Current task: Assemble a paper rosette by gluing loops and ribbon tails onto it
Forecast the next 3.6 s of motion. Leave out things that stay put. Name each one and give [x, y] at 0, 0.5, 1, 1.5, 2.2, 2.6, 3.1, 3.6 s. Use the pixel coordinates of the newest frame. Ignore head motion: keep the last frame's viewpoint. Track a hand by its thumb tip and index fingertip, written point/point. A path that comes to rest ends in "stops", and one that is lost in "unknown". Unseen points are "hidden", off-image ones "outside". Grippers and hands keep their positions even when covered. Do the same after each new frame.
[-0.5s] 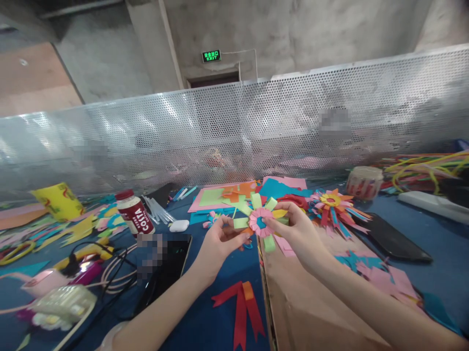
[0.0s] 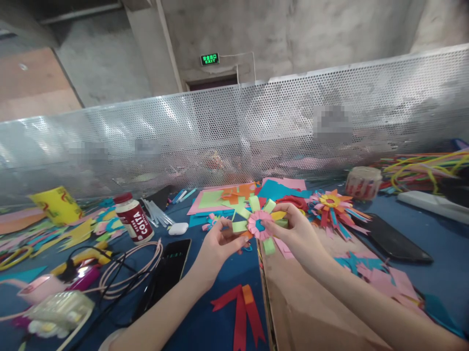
paper rosette with pink centre and green loops: [259, 225] [257, 230] [254, 237] [255, 237] [254, 238] stops
orange paper loop: [247, 236] [244, 244] [244, 250] [245, 252] [244, 254] stops
left hand: [248, 238]/[238, 226] [244, 231]/[240, 226] [249, 237]/[238, 223] [250, 239]/[245, 227] [254, 244]/[246, 231] stops
right hand: [264, 219]/[271, 213] [261, 224]/[269, 217] [258, 230]/[265, 221] [258, 230]/[266, 221] [257, 233]/[264, 224] stops

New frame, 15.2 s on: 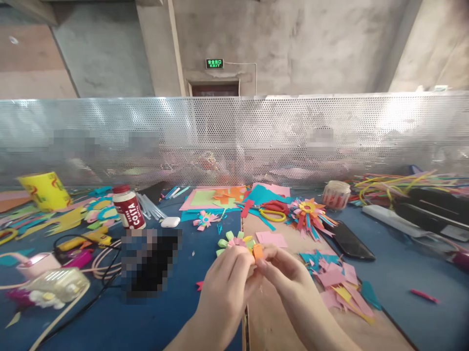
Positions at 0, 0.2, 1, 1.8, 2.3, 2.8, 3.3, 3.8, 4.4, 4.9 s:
paper rosette with pink centre and green loops: [236, 245] [236, 245] [236, 245] [237, 253] [232, 226] [239, 224] [244, 229] stops
orange paper loop: [230, 261] [230, 261] [230, 261] [230, 267] [232, 242] [242, 240] [247, 246] stops
orange paper loop: [258, 253] [272, 236] [263, 223] [259, 228] [256, 240] [254, 241] [255, 237] [256, 238] stops
left hand: [257, 265]/[258, 271] [240, 241]/[234, 246] [242, 248]/[234, 222] [236, 250]/[232, 244] [231, 221]/[224, 217] [236, 218]/[226, 212] [239, 221]/[230, 216] [240, 224]/[230, 215] stops
right hand: [260, 259]/[259, 264] [272, 240]/[268, 247] [262, 225]/[262, 232] [261, 231]/[261, 237] [258, 244]/[261, 251] [255, 243]/[260, 245] [259, 237]/[260, 244] [260, 239]/[260, 247] [260, 237]/[255, 238] [260, 240]/[260, 240]

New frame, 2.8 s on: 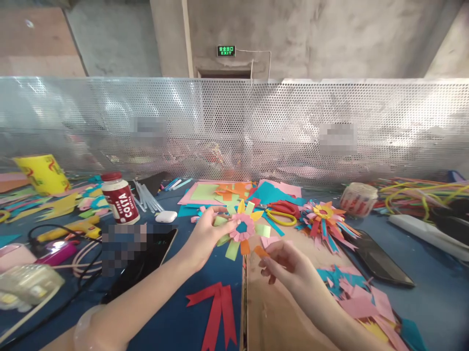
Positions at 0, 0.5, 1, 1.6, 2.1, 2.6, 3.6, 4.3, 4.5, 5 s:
paper rosette with pink centre and green loops: [242, 227] [248, 234] [249, 235] [249, 236] [250, 238] [250, 238] [251, 241] [252, 244] stops
orange paper loop: [245, 248] [250, 255] [251, 257] [251, 258] [253, 258] [251, 259] [252, 263] [251, 265] stops
orange paper loop: [260, 252] [262, 247] [262, 248] [262, 250] [262, 252] [262, 253] [263, 255] [263, 261] [265, 264] [265, 266]
left hand: [238, 221]/[227, 211] [243, 225]/[232, 217] [244, 229]/[231, 216] [245, 229]/[233, 217] [246, 231]/[233, 220] [245, 229]/[234, 219] [247, 233]/[237, 221] [249, 236]/[239, 222] [251, 237]/[240, 223] [252, 240]/[241, 224]
right hand: [262, 255]/[267, 257] [267, 248]/[268, 257] [269, 250]/[268, 260] [268, 249]/[261, 248] [268, 252]/[268, 251] [268, 252]/[269, 244] [262, 256]/[257, 245] [261, 255]/[254, 252] [261, 250]/[254, 248] [263, 252]/[256, 248]

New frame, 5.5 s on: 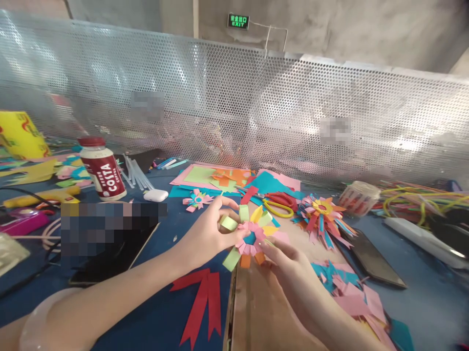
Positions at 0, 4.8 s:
paper rosette with pink centre and green loops: [250, 238] [212, 258]
orange paper loop: [245, 260] [199, 279]
orange paper loop: [259, 258] [214, 284]
left hand: [248, 229]/[236, 212] [159, 321]/[179, 307]
right hand: [259, 239]/[250, 239] [222, 269]/[218, 274]

